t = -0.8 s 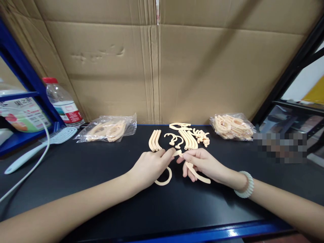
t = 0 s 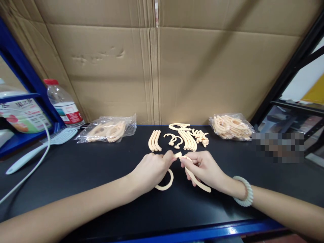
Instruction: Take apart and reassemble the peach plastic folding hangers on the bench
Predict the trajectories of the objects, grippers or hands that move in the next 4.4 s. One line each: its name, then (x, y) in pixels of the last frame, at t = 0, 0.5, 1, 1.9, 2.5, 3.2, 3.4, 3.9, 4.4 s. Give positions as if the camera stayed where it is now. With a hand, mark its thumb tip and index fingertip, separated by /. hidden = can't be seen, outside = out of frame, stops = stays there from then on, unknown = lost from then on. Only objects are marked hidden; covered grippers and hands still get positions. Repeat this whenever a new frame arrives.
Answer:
peach folding hanger arm: (167, 162) (150, 163) (152, 159) (153, 157) (163, 161) (160, 164) (160, 163) (154, 152) (147, 142)
peach hanger hook: (168, 184) (159, 159) (168, 153) (170, 150) (185, 152) (188, 154) (188, 154) (190, 159) (187, 153)
peach hanger end piece: (197, 182) (201, 144) (204, 135) (199, 134) hidden hidden hidden hidden hidden
left hand: (174, 159)/(168, 166) (163, 143)/(161, 155) (158, 139)/(158, 146) (156, 138)/(156, 145) (164, 142)/(164, 144) (178, 174)/(171, 176) (178, 174)/(171, 177) (170, 165)/(169, 168) (146, 148)/(151, 148)
right hand: (180, 158)/(184, 171) (202, 133)/(196, 137) (205, 134)/(197, 134) (201, 140)/(195, 137) (179, 174)/(175, 170) (179, 176)/(182, 177) (180, 177)/(180, 177) (181, 167)/(181, 167) (183, 160)/(179, 157)

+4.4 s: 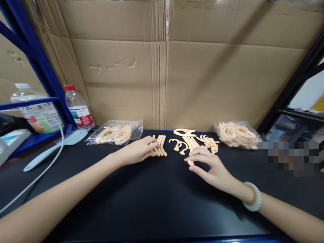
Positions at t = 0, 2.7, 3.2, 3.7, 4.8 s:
right hand: (190, 166)/(185, 163) (210, 133)/(205, 134) (215, 129)/(209, 130) (203, 145)/(198, 138) (185, 131)/(185, 129)

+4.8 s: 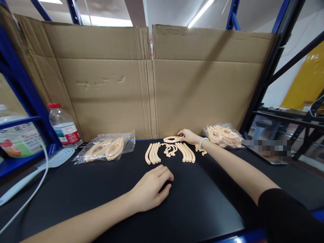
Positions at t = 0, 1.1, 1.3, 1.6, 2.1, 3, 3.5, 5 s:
peach folding hanger body: (173, 139) (172, 176) (170, 172) (163, 169) (165, 169) (162, 197) (161, 200) (161, 181)
peach hanger end piece: hidden hidden hidden hidden (194, 145) (198, 176) (201, 203) hidden
peach hanger hook: hidden hidden (170, 171) (168, 164) (167, 170) hidden hidden (168, 170)
left hand: (168, 185)/(172, 184) (174, 175)/(174, 169) (168, 168)/(170, 170) (160, 162)/(164, 166) (165, 167)/(167, 168) (175, 177)/(174, 185) (176, 179)/(170, 192) (161, 155)/(169, 161)
right hand: (177, 138)/(177, 136) (184, 168)/(177, 160) (184, 166)/(177, 153) (184, 165)/(181, 167) (187, 158)/(190, 158) (183, 174)/(175, 178) (186, 190)/(175, 195) (176, 191)/(173, 189)

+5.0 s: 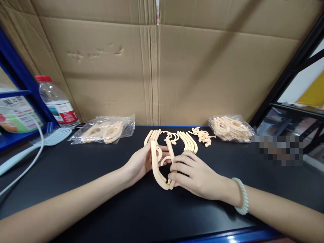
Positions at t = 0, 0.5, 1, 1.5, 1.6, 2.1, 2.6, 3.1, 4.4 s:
peach folding hanger body: (158, 170) (163, 168) (163, 163) (159, 160) (159, 162) (159, 160) stops
peach folding hanger arm: (172, 155) (177, 156) (186, 160) (190, 156) (199, 142) (197, 143) (198, 143) (195, 139) (193, 138)
peach hanger hook: (167, 159) (171, 157) (173, 154) (170, 150) (171, 152) (171, 151) (171, 151) (172, 151) (164, 184)
left hand: (160, 143)/(169, 150) (169, 152)/(170, 159) (168, 153)/(167, 155) (164, 149)/(163, 152) (164, 149)/(164, 153) (163, 149)/(164, 153) (164, 149)/(164, 152) (165, 149)/(164, 152) (164, 155)/(170, 148)
right hand: (174, 182)/(171, 179) (176, 177)/(169, 175) (179, 168)/(180, 170) (185, 161)/(185, 166) (194, 148)/(191, 150) (198, 146)/(196, 151) (199, 149)/(195, 149) (188, 147)/(183, 147) (179, 153)/(177, 157)

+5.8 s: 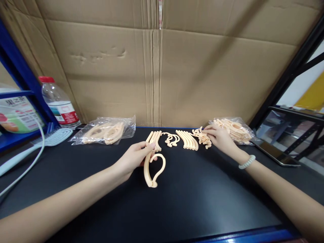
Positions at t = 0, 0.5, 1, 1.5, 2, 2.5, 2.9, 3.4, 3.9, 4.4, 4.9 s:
peach folding hanger body: (147, 169) (157, 164) (164, 163) (161, 171) (159, 171) (159, 170) (154, 162) (145, 142) (146, 141) (144, 134) (144, 134)
peach hanger hook: (163, 161) (172, 155) (183, 157) (185, 160) (186, 162) (186, 161) (187, 161) (188, 154) (185, 146) (172, 141) (169, 139)
left hand: (159, 143)/(158, 150) (159, 144)/(159, 148) (160, 148)/(155, 140) (175, 179)/(173, 182) (175, 183)/(171, 186) (174, 182)/(172, 186) (171, 175)/(168, 178) (133, 145)/(145, 149) (147, 148)/(150, 149) (158, 163)/(161, 147) (159, 162)/(161, 145)
right hand: (207, 132)/(200, 134) (191, 152)/(182, 146) (179, 182)/(176, 176) (179, 185)/(179, 180) (178, 189)/(181, 183) (178, 190)/(179, 185) (179, 172)/(178, 171) (182, 161)/(179, 161) (179, 149)/(177, 148) (170, 143)/(166, 139) (164, 144)/(164, 143)

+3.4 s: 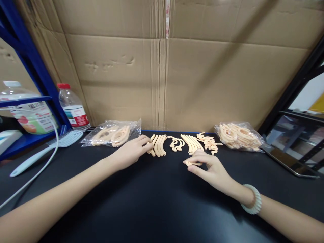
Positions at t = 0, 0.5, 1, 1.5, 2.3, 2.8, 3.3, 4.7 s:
peach folding hanger body: (150, 145) (151, 145) (150, 138) stops
peach hanger hook: (194, 159) (190, 151) (177, 145) (174, 143) (174, 140) stops
left hand: (140, 149)/(151, 153) (152, 152)/(155, 152) (164, 167)/(167, 151) (164, 166)/(166, 149) (166, 158)/(166, 143) (165, 157)/(166, 143) (165, 156)/(166, 142) (148, 144)/(149, 143)
right hand: (188, 166)/(185, 166) (185, 153)/(183, 153) (175, 147)/(171, 143) (170, 148)/(169, 147) (183, 144)/(186, 144) (202, 146)/(199, 137) (201, 138)/(201, 137) (205, 139)/(211, 143)

